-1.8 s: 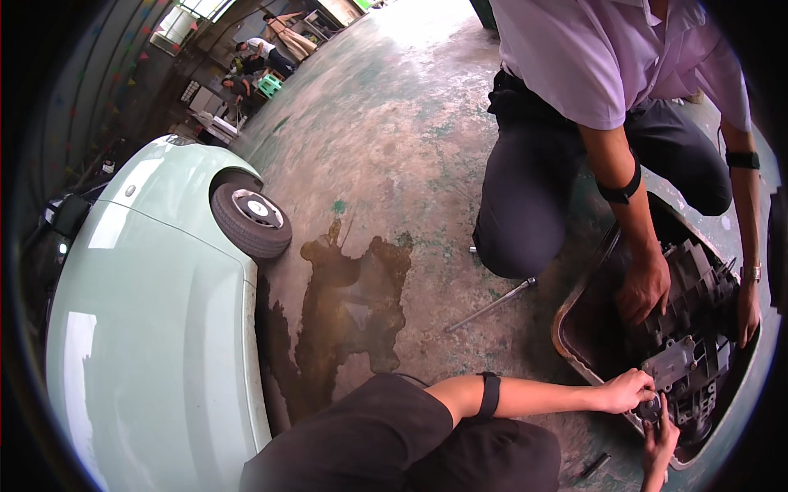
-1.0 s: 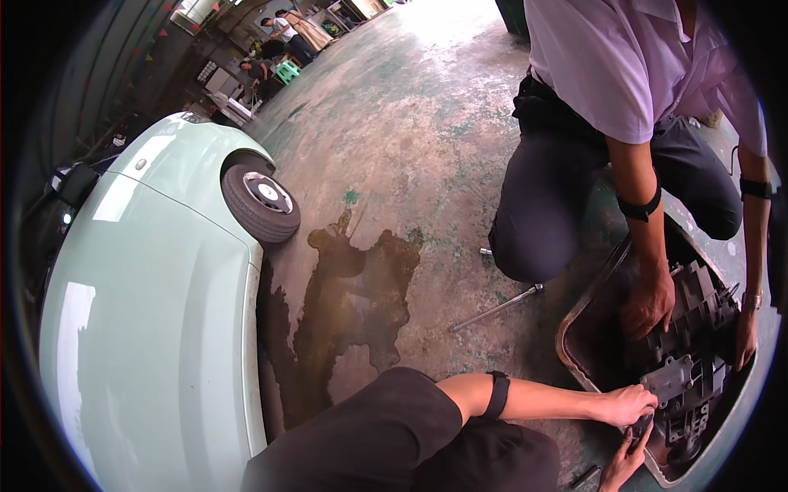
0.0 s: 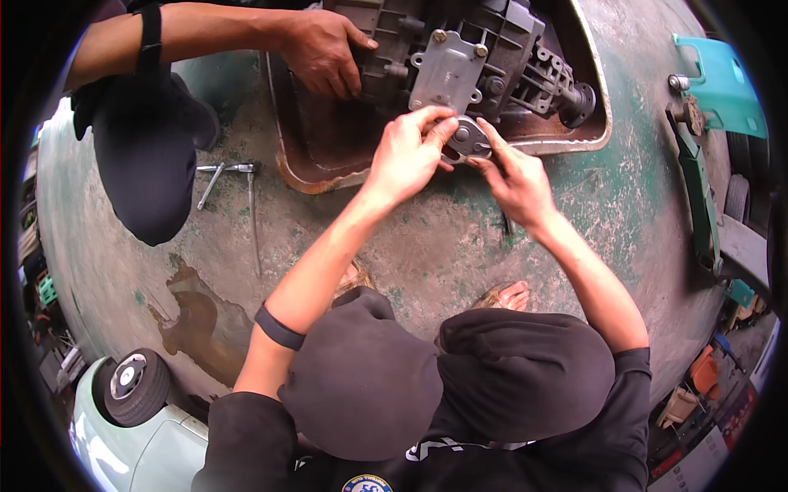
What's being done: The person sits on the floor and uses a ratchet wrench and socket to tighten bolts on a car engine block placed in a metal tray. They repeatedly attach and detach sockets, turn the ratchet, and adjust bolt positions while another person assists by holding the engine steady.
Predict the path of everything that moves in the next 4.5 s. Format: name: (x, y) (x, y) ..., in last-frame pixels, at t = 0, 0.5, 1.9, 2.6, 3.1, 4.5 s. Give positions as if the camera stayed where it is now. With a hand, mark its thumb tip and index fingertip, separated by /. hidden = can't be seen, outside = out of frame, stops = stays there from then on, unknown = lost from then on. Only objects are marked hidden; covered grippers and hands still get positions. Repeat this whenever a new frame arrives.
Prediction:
large steel ratchet wrench: (483, 148) (498, 144) (484, 145) (496, 124) (496, 123) (485, 157)
right hand: (470, 160)/(476, 114) (469, 148)/(466, 110) (473, 154)/(469, 114) (496, 145)/(477, 108) (494, 142)/(484, 118) (471, 170)/(483, 146)

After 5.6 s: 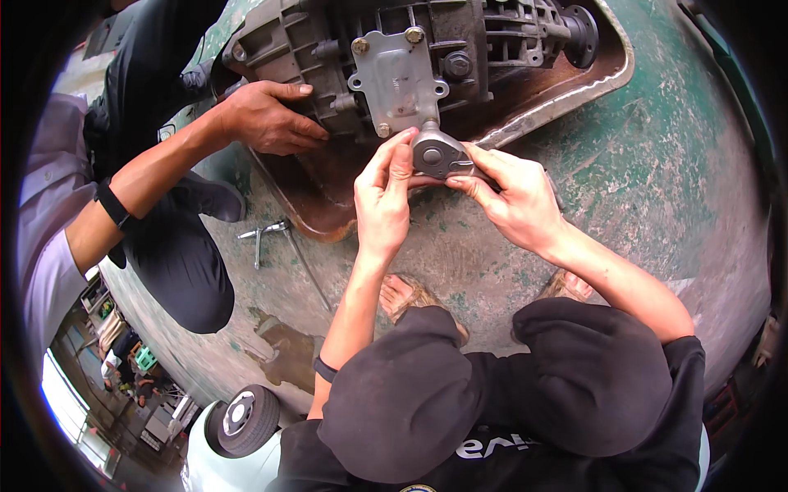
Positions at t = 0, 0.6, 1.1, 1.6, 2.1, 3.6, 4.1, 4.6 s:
large steel ratchet wrench: (468, 165) (490, 120) (489, 126) (477, 159) (558, 197) (543, 243) (512, 159) (569, 116)
short chrome socket: (430, 127) hidden hidden (428, 128) (522, 158) (514, 219) (520, 172) (523, 106)
brass-coloured hex bolt: hidden hidden hidden hidden (434, 123) (435, 125) (495, 170) (530, 200)
left hand: (410, 147)/(413, 125) (430, 146)/(421, 115) (436, 141)/(424, 115) (448, 134)/(433, 112) (445, 109)/(426, 130) (441, 125)/(415, 121) (463, 177)/(455, 166) (539, 211)/(534, 197)
right hand: (457, 185)/(460, 147) (483, 151)/(470, 118) (458, 173)/(412, 122) (454, 187)/(440, 122) (533, 186)/(539, 169) (519, 237)/(531, 223) (476, 171)/(481, 125) (542, 134)/(543, 98)

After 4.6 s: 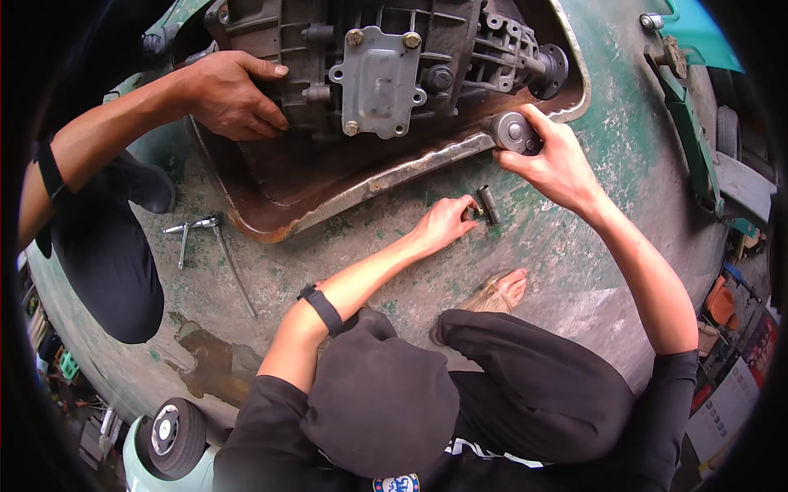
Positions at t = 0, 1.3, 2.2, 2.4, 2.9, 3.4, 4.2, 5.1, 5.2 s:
large steel ratchet wrench: (529, 140) (371, 170) (368, 184) (368, 184) (372, 184) (362, 187) (355, 216) (361, 203) (382, 190)
short chrome socket: (488, 125) (352, 130) hidden hidden hidden hidden hidden hidden hidden
left hand: (474, 224)/(470, 210) (350, 158)/(348, 141) (383, 137)/(362, 132) (377, 143)/(364, 137) (381, 144)/(367, 136) (374, 143)/(358, 132) (381, 147)/(397, 137) (360, 127)/(366, 123) (350, 123)/(360, 120)
right hand: (502, 153)/(506, 121) (352, 176)/(368, 155) (341, 194)/(335, 179) (334, 200)/(328, 177) (332, 209)/(325, 182) (326, 218)/(319, 212) (350, 226)/(345, 224) (374, 251)/(372, 235) (421, 239)/(416, 226)

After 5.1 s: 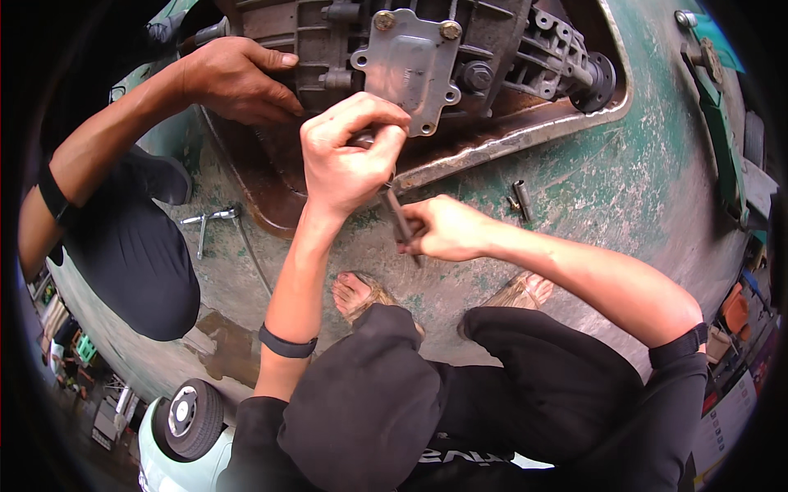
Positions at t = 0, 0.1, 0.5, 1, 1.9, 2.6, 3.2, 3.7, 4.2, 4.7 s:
large steel ratchet wrench: (392, 203) (416, 191) (389, 197) (404, 183) (423, 64) (450, 85) (465, 109) (436, 144) (447, 206) (518, 223)
short chrome socket: hidden hidden hidden (370, 123) hidden hidden hidden hidden (358, 158) (356, 155)
left hand: (393, 123)/(400, 119) (382, 118)/(393, 116) (356, 103)/(368, 98) (331, 108)/(344, 88) (376, 142)/(350, 107) (368, 137)/(349, 107) (384, 135)/(372, 108) (387, 128)/(377, 106) (373, 160)/(353, 145) (376, 150)/(346, 138)
right hand: (404, 251)/(402, 232) (454, 240)/(448, 224) (425, 258)/(426, 247) (394, 206)/(406, 167) (394, 135)/(366, 118) (390, 131)/(374, 112) (384, 133)/(384, 116) (372, 150)/(393, 122) (393, 219)/(411, 188) (505, 229)/(505, 216)

